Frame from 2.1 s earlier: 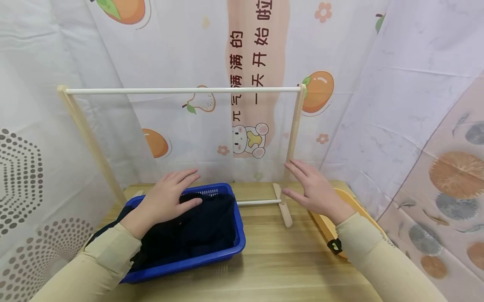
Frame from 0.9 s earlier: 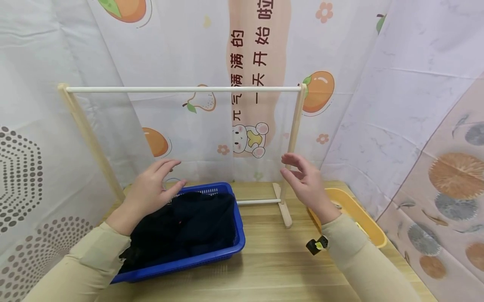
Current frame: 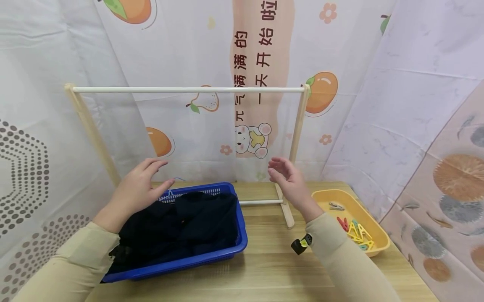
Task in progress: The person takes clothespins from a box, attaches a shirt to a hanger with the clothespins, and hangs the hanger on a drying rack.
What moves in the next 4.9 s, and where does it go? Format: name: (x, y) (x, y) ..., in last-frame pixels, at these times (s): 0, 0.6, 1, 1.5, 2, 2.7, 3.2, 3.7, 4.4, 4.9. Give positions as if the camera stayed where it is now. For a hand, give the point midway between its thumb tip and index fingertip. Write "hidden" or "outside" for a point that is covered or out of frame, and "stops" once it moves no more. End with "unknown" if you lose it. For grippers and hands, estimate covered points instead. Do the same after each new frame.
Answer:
left hand: (166, 173) (156, 177) (150, 179) (145, 184) (140, 189) (128, 199) (120, 207) (118, 215) (118, 225) (116, 227)
right hand: (269, 165) (258, 170) (252, 172) (245, 175) (237, 177) (228, 183) (222, 186) (218, 189) (214, 193) (211, 196)

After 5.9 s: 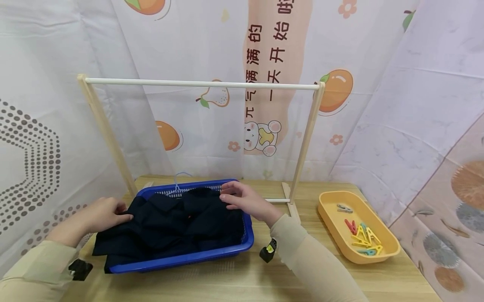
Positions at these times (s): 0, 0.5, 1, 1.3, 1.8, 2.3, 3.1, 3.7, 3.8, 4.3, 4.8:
left hand: (123, 220) (122, 222) (118, 226) (116, 222) (116, 223) (115, 223) (116, 218) (114, 212) (112, 211) (112, 209) (114, 203)
right hand: (219, 194) (219, 194) (219, 194) (220, 195) (219, 197) (214, 205) (210, 212) (214, 208) (215, 207) (222, 203) (233, 196)

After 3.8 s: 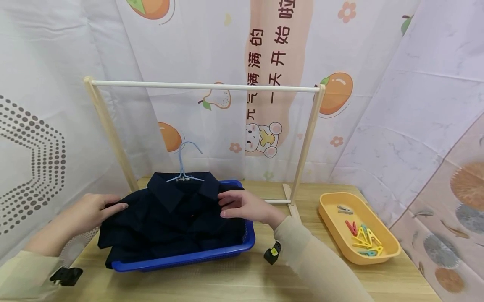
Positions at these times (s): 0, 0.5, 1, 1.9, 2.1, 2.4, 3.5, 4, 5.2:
dark navy shirt on a blue hanger: (180, 219) (181, 217) (183, 214) (188, 209) (188, 207) (190, 205) (199, 199) (203, 197) (216, 197)
left hand: (115, 211) (116, 208) (118, 203) (120, 192) (120, 189) (119, 186) (131, 174) (139, 171) (164, 164)
right hand: (217, 207) (224, 203) (234, 196) (255, 186) (260, 185) (264, 183) (288, 182) (296, 182) (322, 180)

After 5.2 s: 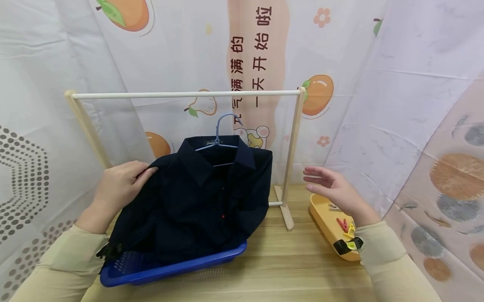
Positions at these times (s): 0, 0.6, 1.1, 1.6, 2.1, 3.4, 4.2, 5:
left hand: (149, 172) (146, 176) (146, 176) (145, 177) (144, 177) stops
right hand: (307, 179) (315, 176) (321, 176) (327, 179) (328, 192) (339, 220) (345, 238) (347, 243)

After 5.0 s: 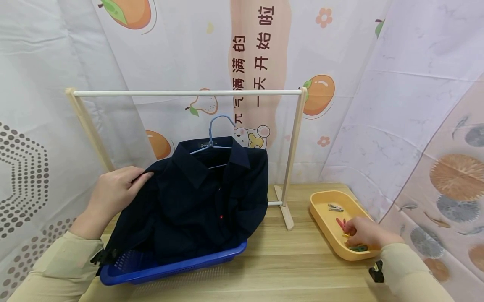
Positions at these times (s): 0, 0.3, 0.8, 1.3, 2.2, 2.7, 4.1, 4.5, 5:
yellow clothespin: (349, 237) (349, 237) (348, 237) (347, 237) (346, 233) (345, 226) (334, 205) (331, 203) (325, 202)
right hand: (347, 243) (347, 244) (346, 243) (345, 244) (345, 240) (342, 233) (332, 208) (328, 205) (322, 204)

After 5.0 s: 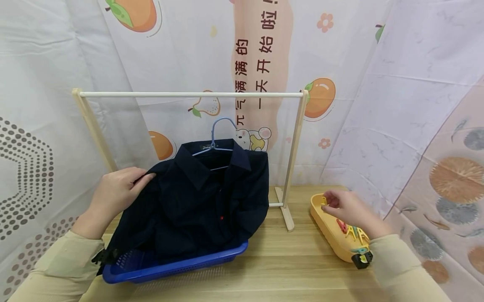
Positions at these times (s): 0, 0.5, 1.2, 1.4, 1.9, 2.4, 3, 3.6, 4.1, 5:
yellow clothespin: (325, 203) (316, 201) (305, 200) (301, 201) (293, 201) (283, 199) (269, 196) (260, 192) (255, 190) (245, 185)
right hand: (323, 205) (317, 204) (303, 204) (300, 205) (292, 205) (282, 203) (269, 198) (260, 195) (255, 192) (246, 187)

